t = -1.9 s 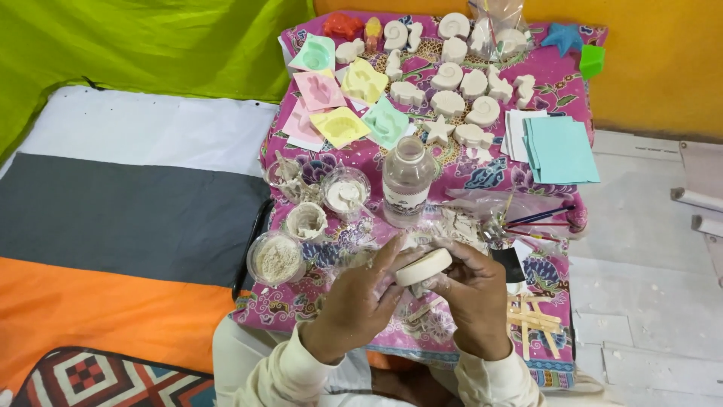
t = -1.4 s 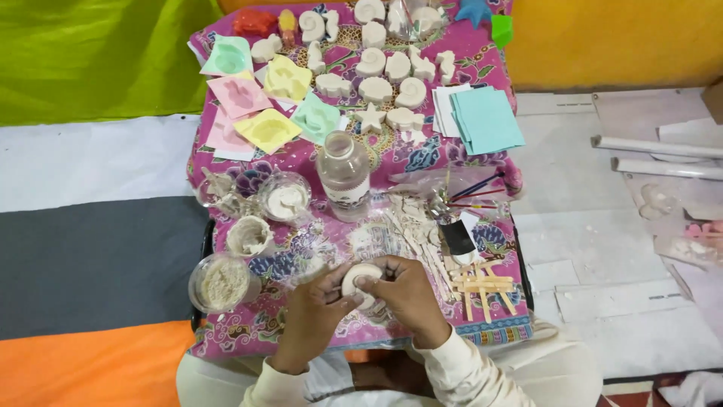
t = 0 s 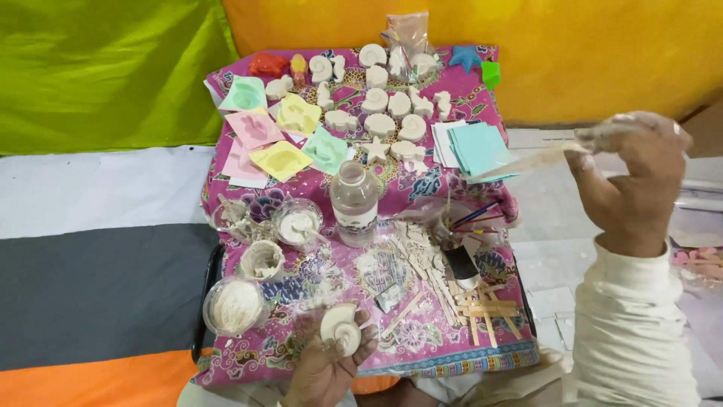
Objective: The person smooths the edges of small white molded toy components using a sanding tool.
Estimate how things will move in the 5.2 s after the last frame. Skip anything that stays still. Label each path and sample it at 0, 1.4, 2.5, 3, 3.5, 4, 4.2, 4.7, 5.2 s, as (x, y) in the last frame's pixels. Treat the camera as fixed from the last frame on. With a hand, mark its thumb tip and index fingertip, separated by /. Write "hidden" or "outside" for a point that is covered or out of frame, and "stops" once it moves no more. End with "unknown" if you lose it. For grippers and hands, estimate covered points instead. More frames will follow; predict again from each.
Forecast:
white spiral shell plaster cast: (340, 329) (371, 295) (357, 293) (369, 312) (432, 326) (414, 305) (413, 298) (410, 327) (429, 238)
clear plastic bag: (529, 162) (392, 277) (389, 268) (365, 276) (366, 269) (353, 263) (352, 270) (371, 300) (362, 286)
left hand: (344, 344)/(346, 305) (331, 260)/(385, 272) (331, 254)/(368, 270) (356, 316)/(360, 291) (348, 323)/(365, 302) (330, 307)/(327, 270) (338, 314)/(326, 277) (373, 321)/(382, 283) (351, 293)/(340, 267)
right hand: (568, 147)/(585, 144) (385, 307)/(399, 270) (434, 246)/(417, 259) (366, 337)/(362, 293) (435, 336)/(426, 317) (419, 317)/(412, 288) (418, 313)/(415, 287) (418, 353)/(413, 326) (434, 242)/(433, 231)

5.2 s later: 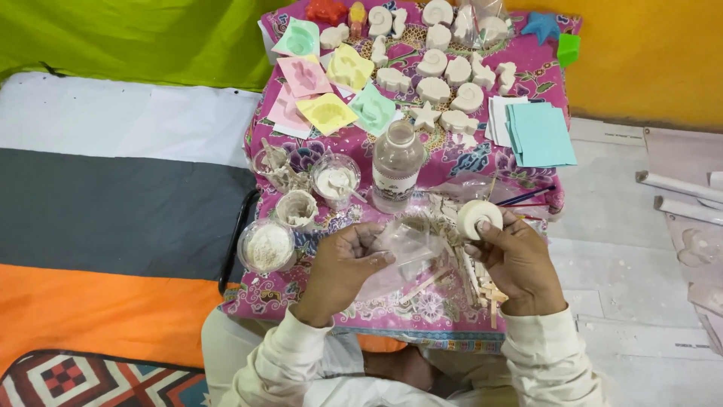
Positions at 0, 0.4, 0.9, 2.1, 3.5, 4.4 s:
white spiral shell plaster cast: (479, 219) (470, 231) (460, 237) (457, 205) (434, 205) (434, 213)
clear plastic bag: (400, 256) (405, 251) (418, 262) (434, 246) (426, 242) (446, 240)
left hand: (392, 259)/(383, 232) (394, 258)/(383, 234) (401, 269)/(395, 241) (425, 209)/(427, 206) (430, 215)/(426, 173) (440, 240)/(429, 189)
right hand: (484, 224)/(484, 213) (481, 231)/(482, 220) (462, 231)/(457, 218) (467, 203)/(474, 189) (469, 206)/(460, 204) (471, 196)/(460, 210)

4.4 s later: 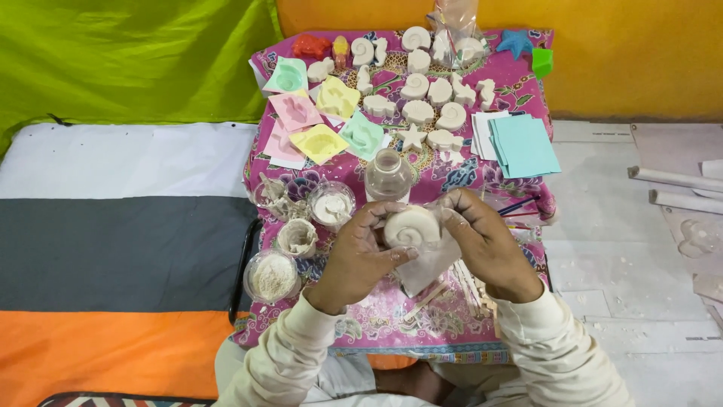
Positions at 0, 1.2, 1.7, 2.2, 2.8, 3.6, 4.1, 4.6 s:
white spiral shell plaster cast: (411, 230) (432, 207) (435, 209) (440, 214) (442, 232) (421, 216) (425, 235) (428, 233)
clear plastic bag: (425, 254) (428, 258) (428, 258) (432, 251) (444, 205) (400, 170) (397, 204) (427, 186)
left hand: (419, 255)/(405, 206) (416, 229)/(402, 188) (405, 216)/(404, 210) (404, 215)/(411, 219) (433, 253)/(414, 192) (433, 240)/(411, 207) (412, 228)/(411, 214) (436, 233)/(423, 201)
right hand: (444, 211)/(436, 225) (470, 184)/(466, 198) (476, 190)/(473, 204) (483, 196)/(480, 207) (502, 166)/(500, 185) (445, 230)/(451, 232) (464, 218)/(463, 225) (422, 256)/(440, 218)

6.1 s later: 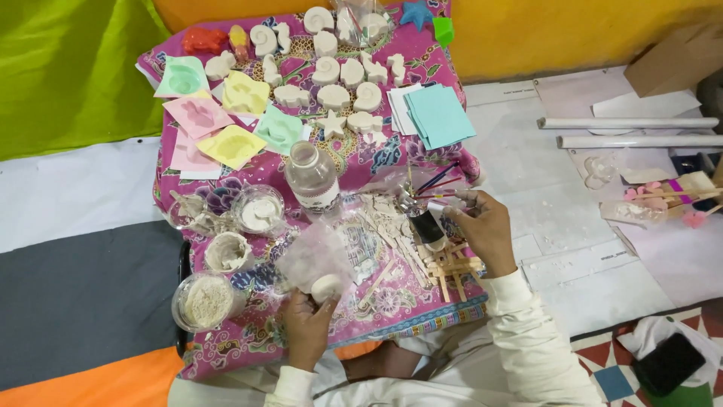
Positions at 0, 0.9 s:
right hand: (448, 213)/(453, 196) (449, 160)/(455, 159)

